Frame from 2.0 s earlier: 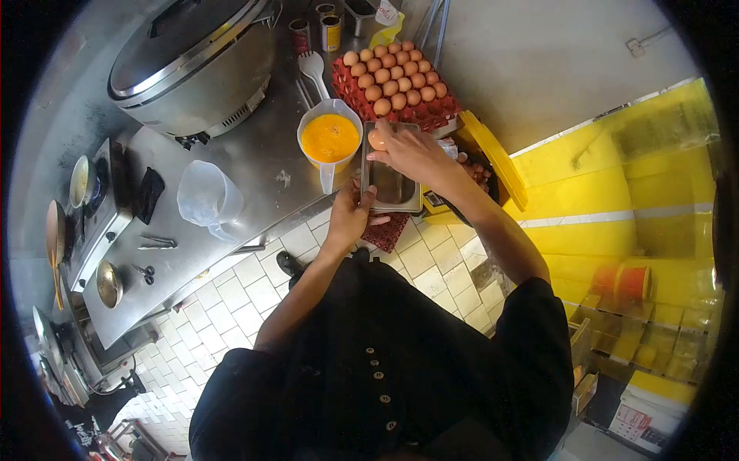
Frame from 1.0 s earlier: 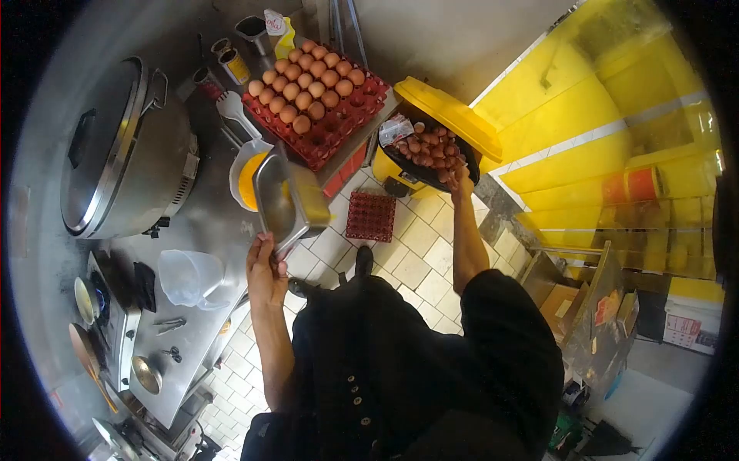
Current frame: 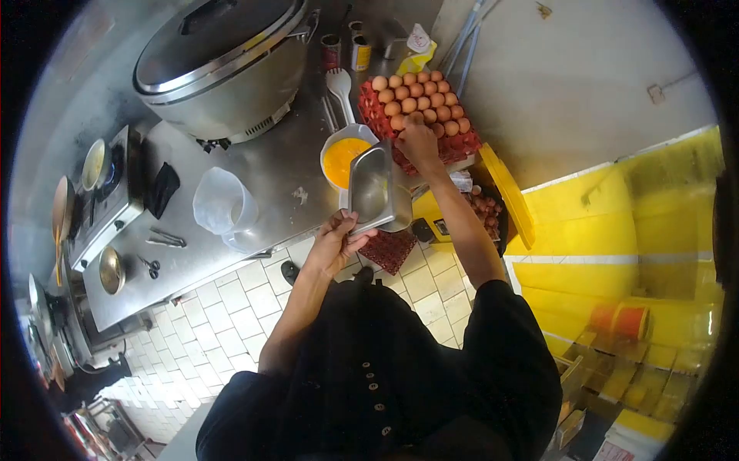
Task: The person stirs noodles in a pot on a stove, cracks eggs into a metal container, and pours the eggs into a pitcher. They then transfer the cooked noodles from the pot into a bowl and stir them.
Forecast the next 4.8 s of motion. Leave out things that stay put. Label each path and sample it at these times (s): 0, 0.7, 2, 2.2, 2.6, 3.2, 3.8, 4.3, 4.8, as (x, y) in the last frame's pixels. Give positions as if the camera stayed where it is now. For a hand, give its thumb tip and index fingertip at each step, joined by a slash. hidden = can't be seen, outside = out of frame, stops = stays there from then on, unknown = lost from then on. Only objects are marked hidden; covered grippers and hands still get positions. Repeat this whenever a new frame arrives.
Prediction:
rectangular steel container: (378, 190) (404, 198) (411, 209) (409, 200) (395, 190) (355, 172) (401, 190) (401, 198) (402, 210)
brown egg: (398, 122) (439, 200) (417, 176) (448, 173) hidden hidden hidden hidden hidden
brown egg: (415, 116) (415, 116) (415, 116) (415, 116) (415, 116) (423, 127) (440, 196) (435, 178) (392, 184)
left hand: (350, 215)/(354, 212) (387, 222)/(386, 220) (392, 217)/(393, 215) (387, 217)/(386, 218) (365, 210)/(365, 211) (327, 200)/(357, 202) (383, 213)/(383, 214) stops
right hand: (400, 135)/(406, 126) (443, 191)/(439, 190) (411, 187)/(413, 162) (444, 180)/(450, 160) (484, 191)/(480, 189) (414, 132)/(424, 122) (456, 182)/(442, 181) (420, 187)/(430, 167) (389, 196)/(397, 177)

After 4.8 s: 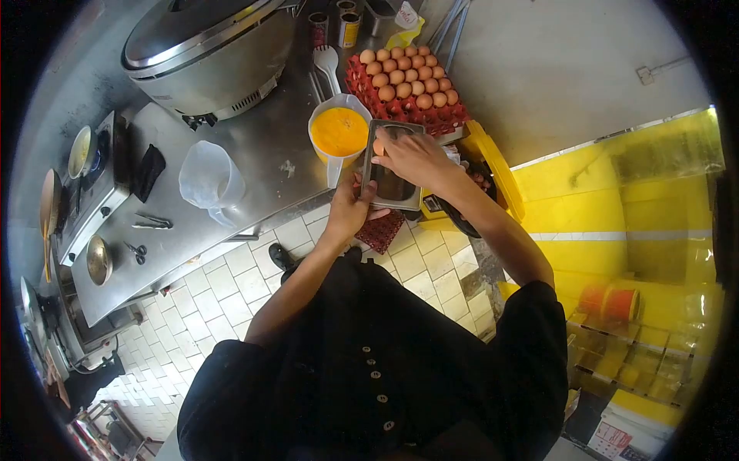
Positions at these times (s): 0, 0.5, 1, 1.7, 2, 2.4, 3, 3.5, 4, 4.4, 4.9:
rectangular steel container: (393, 173) (390, 164) (368, 151) (362, 143) (378, 151) (385, 157) (390, 163) (391, 172) (387, 158) (364, 149) (346, 139)
brown egg: (382, 146) (422, 124) hidden hidden hidden hidden hidden hidden hidden hidden hidden
brown egg: (424, 101) (424, 101) (424, 101) (433, 103) (437, 149) (429, 163) (400, 135) (381, 129) (450, 146) hidden hidden
left hand: (372, 181)/(372, 180) (370, 180)/(369, 180) (326, 170)/(332, 170) (327, 171)/(330, 173) (356, 173)/(356, 177) (362, 180)/(362, 182) (369, 177)/(369, 176) (369, 179)/(369, 180) (362, 175)/(361, 179) (322, 169)/(329, 171) (314, 170)/(329, 167)
right hand: (379, 158)/(387, 139) (411, 134)/(415, 111) (484, 178)/(478, 174) (431, 99)/(437, 96) (452, 134)/(437, 137) (432, 147)/(425, 154) (394, 148)/(400, 124) (381, 141)/(392, 118) (450, 139)/(453, 133) (476, 174)/(476, 173) (435, 99)/(446, 90)

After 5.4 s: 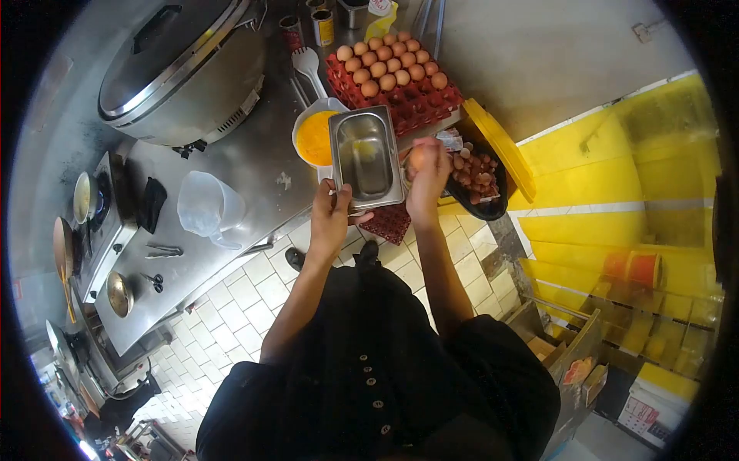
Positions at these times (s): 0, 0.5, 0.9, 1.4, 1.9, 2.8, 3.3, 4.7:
rectangular steel container: (366, 158) (374, 166) (381, 173) (378, 170) (357, 164) (335, 153) (362, 160) (374, 170)
brown egg: (418, 158) (389, 138) (367, 146) (374, 131) hidden hidden hidden hidden
brown egg: (439, 81) (439, 81) (439, 81) (439, 81) (439, 81) (441, 76) (403, 153) (363, 126)
left hand: (346, 185)/(347, 188) (355, 185)/(356, 186) (359, 186)/(359, 186) (356, 185)/(360, 185) (324, 187)/(327, 187) (297, 191)/(306, 187) (342, 188)/(345, 188) (353, 186)/(355, 189)
right hand: (427, 145)/(419, 144) (379, 151)/(382, 125) (363, 161)/(371, 136) (369, 148)/(378, 118) (479, 170)/(476, 169) (428, 79)/(441, 69) (419, 132)/(405, 137) (363, 141)/(362, 110)

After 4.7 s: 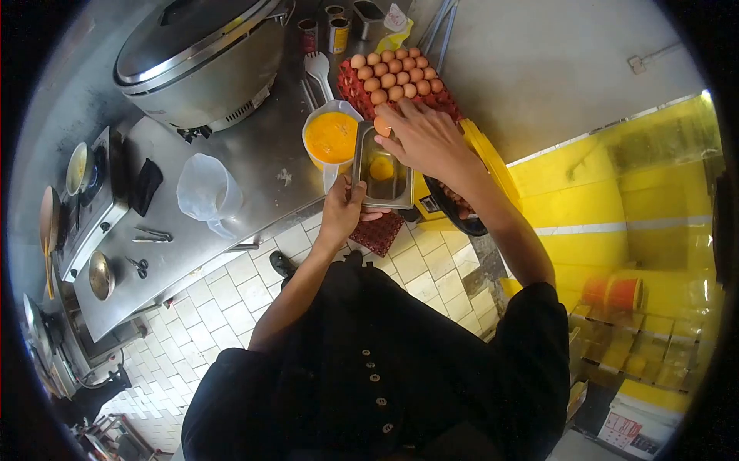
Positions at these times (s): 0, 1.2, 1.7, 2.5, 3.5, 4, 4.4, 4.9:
rectangular steel container: (383, 169) (336, 140) (357, 151) (377, 160) (394, 203) (375, 217) (369, 221) (375, 217)
brown egg: (379, 97) (381, 96) (412, 106) (419, 165) (452, 214) hidden hidden hidden
left hand: (363, 182)/(363, 186) (310, 174)/(332, 171) (336, 176)/(339, 177) (355, 182)/(354, 186) (369, 209)/(368, 203) (351, 215)/(348, 213) (338, 219)/(339, 216) (339, 219)/(343, 209)
right hand: (382, 138)/(384, 110) (391, 97)/(397, 92) (426, 96)/(414, 95) (421, 150)/(423, 153) (463, 209)/(456, 209) (453, 259)/(442, 258) (436, 246)/(426, 245) (425, 237)/(415, 232)

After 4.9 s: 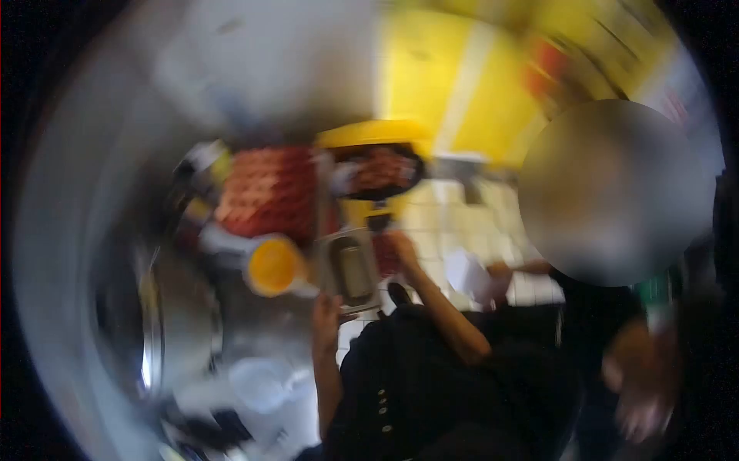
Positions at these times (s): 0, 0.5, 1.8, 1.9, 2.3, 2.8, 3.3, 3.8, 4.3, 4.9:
rectangular steel container: (351, 270) (319, 316) (302, 324) (299, 321) (281, 337) (281, 338) (278, 345) (277, 322) stops
brown egg: hidden hidden hidden hidden (312, 230) (290, 203) (259, 213) (258, 217) (258, 217) hidden
small metal tongs: (278, 444) (278, 444) (278, 444) (278, 444) (278, 444) (278, 444) (278, 444) (278, 444) (278, 444) (258, 443)
left hand: (337, 299)/(332, 291) (312, 332)/(314, 332) (309, 350)/(315, 348) (307, 349)/(311, 345) (301, 365)/(300, 364) (298, 356)/(303, 360) (297, 358)/(303, 360) (294, 333)/(297, 335) (355, 415)/(361, 415) outside
right hand: (390, 235)/(383, 241) (339, 216)/(331, 211) (295, 228)/(285, 233) (295, 236)/(285, 241) (313, 218)/(301, 223) (282, 202)/(283, 195) (258, 219)/(250, 199) (336, 259)/(340, 262) (343, 434)/(340, 432) (265, 451)/(259, 445)

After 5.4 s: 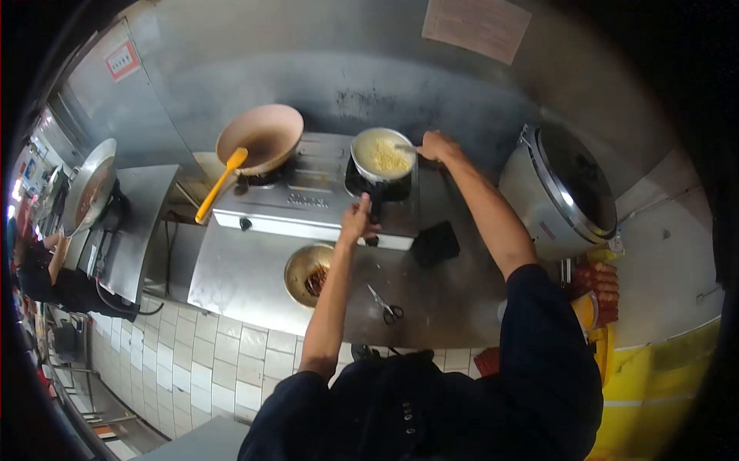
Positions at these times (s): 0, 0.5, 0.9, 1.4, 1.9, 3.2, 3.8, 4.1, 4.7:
small metal tongs: (406, 149) (388, 163) (393, 139) (382, 168) (394, 162) (398, 144) (392, 155) (406, 154) (394, 156)
left hand: (366, 193)/(367, 207) (381, 202)/(386, 210) stops
right hand: (419, 151)/(428, 149) (395, 162)/(401, 158) (405, 135)/(407, 133) (394, 161)/(395, 160) (405, 153)/(407, 151) (413, 133)/(415, 131) (404, 144)/(402, 145) (413, 141)/(414, 142) (404, 147)/(404, 146)

